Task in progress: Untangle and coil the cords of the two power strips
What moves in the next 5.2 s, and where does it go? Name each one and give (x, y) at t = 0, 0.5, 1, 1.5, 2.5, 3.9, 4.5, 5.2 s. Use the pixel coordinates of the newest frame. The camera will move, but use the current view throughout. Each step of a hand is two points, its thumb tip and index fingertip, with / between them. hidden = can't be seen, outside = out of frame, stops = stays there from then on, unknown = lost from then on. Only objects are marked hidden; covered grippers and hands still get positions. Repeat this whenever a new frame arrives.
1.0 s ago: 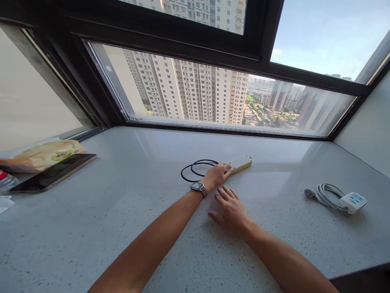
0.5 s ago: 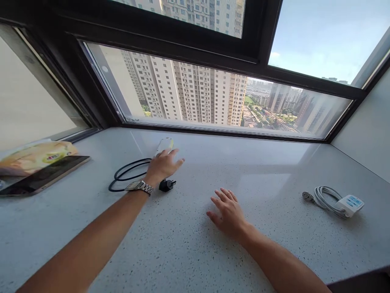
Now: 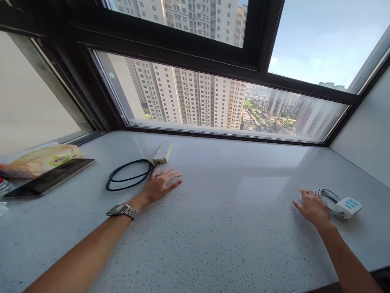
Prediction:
white and blue power strip with gray cord: (348, 208) (298, 210) (246, 208) (279, 208) (281, 210) (253, 214) (254, 211) (273, 200)
left hand: (182, 183)/(184, 178) (238, 221)/(237, 200) (197, 186)/(199, 201) (155, 176)/(157, 192) (216, 192)/(215, 203) (220, 195)/(212, 203) (208, 189)/(206, 195) (160, 174)/(163, 184)
right hand: (295, 198)/(298, 189) (247, 205)/(244, 192) (224, 211)/(224, 196) (269, 191)/(272, 183) (210, 215)/(217, 220) (209, 222)/(214, 203) (215, 218)/(223, 190) (230, 203)/(234, 207)

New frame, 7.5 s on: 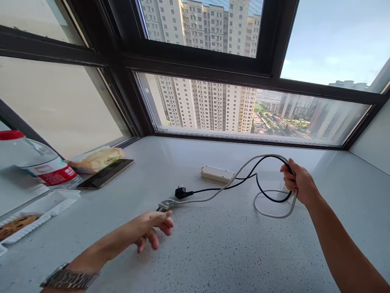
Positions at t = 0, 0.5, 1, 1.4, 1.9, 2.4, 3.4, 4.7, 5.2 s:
white and blue power strip with gray cord: (292, 187) (284, 177) (285, 177) (279, 173) (278, 175) (277, 175) (277, 175) (264, 176) (255, 184)
left hand: (176, 210)/(173, 220) (268, 202)/(246, 201) (281, 150)/(267, 170) (224, 123)/(222, 141) (249, 189)/(251, 198) (225, 179)/(222, 185) (244, 208)/(246, 184) (252, 207)/(248, 182) (271, 216)/(272, 191)
right hand: (287, 158)/(281, 171) (266, 193)/(271, 201) (224, 220)/(218, 229) (277, 227)/(283, 232) (300, 155)/(303, 161) (269, 172)/(263, 183) (276, 181)/(269, 186) (268, 184)/(269, 178) (277, 179)/(270, 181)

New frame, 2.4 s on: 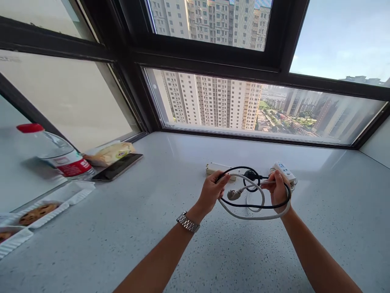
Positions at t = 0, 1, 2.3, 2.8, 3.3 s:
cream power strip with black cord: (218, 170) (222, 172) (220, 163) (219, 165) (198, 158)
white and blue power strip with gray cord: (285, 173) (284, 173) (270, 174) (260, 181) (213, 155)
left hand: (232, 175)/(228, 182) (250, 205)/(251, 181) (257, 205)/(254, 179) (276, 214)/(277, 189) (225, 167)/(226, 158)
right hand: (276, 170)/(269, 180) (282, 179)/(276, 184) (273, 182)/(274, 176) (283, 177)/(275, 179) (285, 178)/(278, 185)

